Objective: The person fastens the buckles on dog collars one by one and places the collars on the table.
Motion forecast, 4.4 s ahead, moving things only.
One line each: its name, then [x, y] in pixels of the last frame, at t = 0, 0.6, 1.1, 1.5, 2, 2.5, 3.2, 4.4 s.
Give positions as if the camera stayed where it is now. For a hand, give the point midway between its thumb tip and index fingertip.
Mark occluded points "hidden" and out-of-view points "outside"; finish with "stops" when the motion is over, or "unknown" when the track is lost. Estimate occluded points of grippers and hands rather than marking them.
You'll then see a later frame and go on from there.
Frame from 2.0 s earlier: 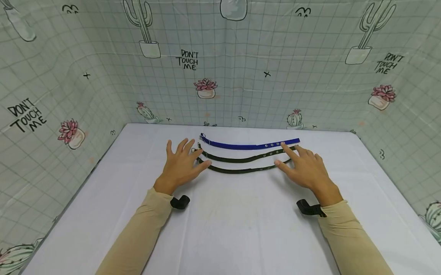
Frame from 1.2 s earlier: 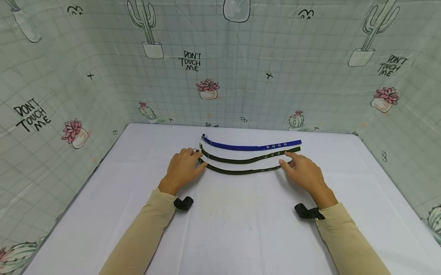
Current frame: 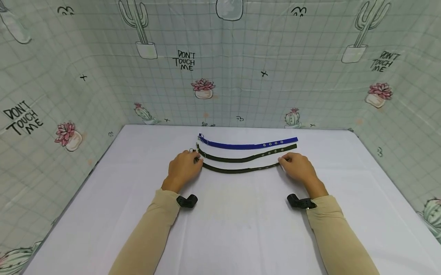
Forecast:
dark green dog collar: [238, 171] [237, 177] [236, 178] [238, 181] [239, 185] [239, 194] [237, 202] [241, 208]
left hand: [204, 158] [204, 163] [198, 150] [203, 145] [203, 145] [210, 147] [217, 149] [231, 157]
right hand: [281, 158] [280, 159] [279, 155] [279, 152] [277, 150] [271, 149] [263, 148] [242, 165]

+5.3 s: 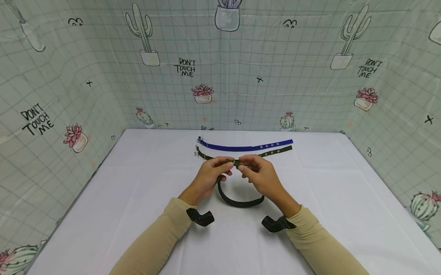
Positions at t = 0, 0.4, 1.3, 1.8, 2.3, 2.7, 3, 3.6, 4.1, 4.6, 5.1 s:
dark green dog collar: [240, 205] [241, 206] [239, 199] [237, 196] [237, 194] [241, 198] [242, 199] [239, 197] [236, 205] [233, 200] [231, 196]
left hand: [235, 161] [237, 163] [228, 155] [221, 152] [222, 155] [236, 160] [242, 167] [243, 169] [243, 170] [241, 168] [239, 165]
right hand: [241, 163] [237, 164] [241, 166] [242, 166] [242, 167] [242, 162] [246, 158] [247, 156] [252, 152] stops

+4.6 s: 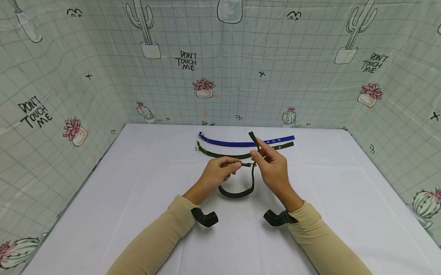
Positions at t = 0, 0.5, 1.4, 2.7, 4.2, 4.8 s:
dark green dog collar: [234, 196] [232, 191] [226, 189] [225, 190] [238, 189] [239, 186]
left hand: [242, 163] [241, 160] [235, 157] [235, 158] [231, 150] [228, 147]
right hand: [255, 145] [253, 147] [246, 157] [245, 161] stops

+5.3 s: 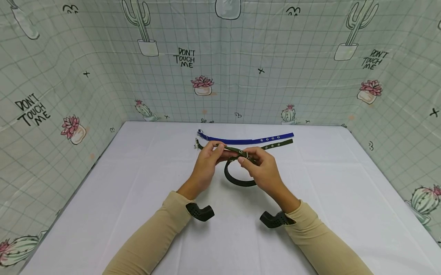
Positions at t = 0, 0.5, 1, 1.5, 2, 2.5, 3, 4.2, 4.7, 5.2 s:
dark green dog collar: [238, 183] [239, 183] [240, 180] [237, 172] [237, 173] [239, 172] [241, 186] [236, 179] stops
left hand: [227, 146] [229, 148] [234, 150] [234, 156] [238, 157] [239, 157] [239, 155] [236, 159] [235, 161] [237, 157]

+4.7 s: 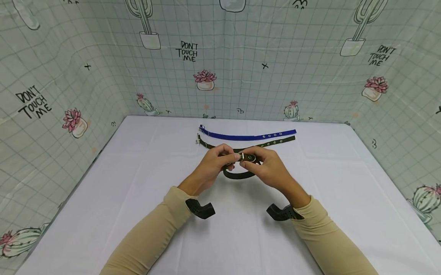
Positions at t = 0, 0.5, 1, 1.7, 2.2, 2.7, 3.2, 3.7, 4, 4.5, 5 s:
dark green dog collar: [238, 176] [241, 176] [241, 174] [236, 184] [235, 187] [233, 186] [232, 185] [232, 185] [233, 186] [232, 184] [235, 183]
left hand: [237, 156] [239, 153] [241, 154] [242, 155] [242, 156] [241, 154] [240, 153] [241, 154] [242, 155] [243, 155] [247, 155]
right hand: [241, 159] [248, 152] [254, 149] [246, 151] [251, 146] [251, 148] [252, 150] [253, 154] stops

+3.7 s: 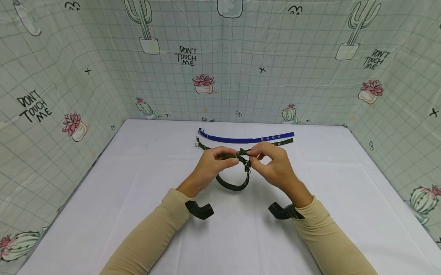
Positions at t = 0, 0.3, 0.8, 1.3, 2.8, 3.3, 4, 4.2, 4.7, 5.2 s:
dark green dog collar: [231, 187] [232, 188] [231, 187] [234, 185] [239, 188] [239, 192] [224, 184] [218, 180] [206, 178] [198, 178]
left hand: [239, 157] [241, 157] [241, 157] [246, 157] [235, 151] [237, 155] [220, 150] [213, 150] [201, 155] [193, 156]
right hand: [252, 157] [252, 158] [250, 159] [249, 158] [245, 152] [242, 154] [236, 156] [235, 160] [221, 160] [215, 164]

